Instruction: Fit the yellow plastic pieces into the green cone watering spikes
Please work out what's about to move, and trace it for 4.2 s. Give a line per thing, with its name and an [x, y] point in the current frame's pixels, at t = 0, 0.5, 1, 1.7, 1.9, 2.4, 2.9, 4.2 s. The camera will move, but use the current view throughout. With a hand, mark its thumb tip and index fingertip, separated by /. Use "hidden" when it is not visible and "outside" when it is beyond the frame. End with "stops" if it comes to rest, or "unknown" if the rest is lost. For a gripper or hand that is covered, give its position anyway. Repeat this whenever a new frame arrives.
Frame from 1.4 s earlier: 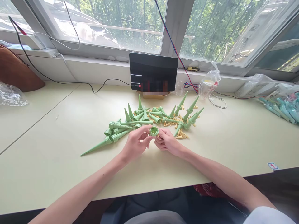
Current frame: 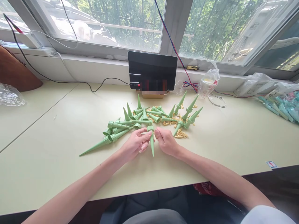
left hand: [156, 136]/[150, 135] [155, 134]/[149, 131] [156, 136]/[153, 128] [156, 136]/[150, 136] [154, 135]/[151, 138] [153, 132]/[155, 131] [155, 133]/[158, 134] [155, 134]/[158, 137]

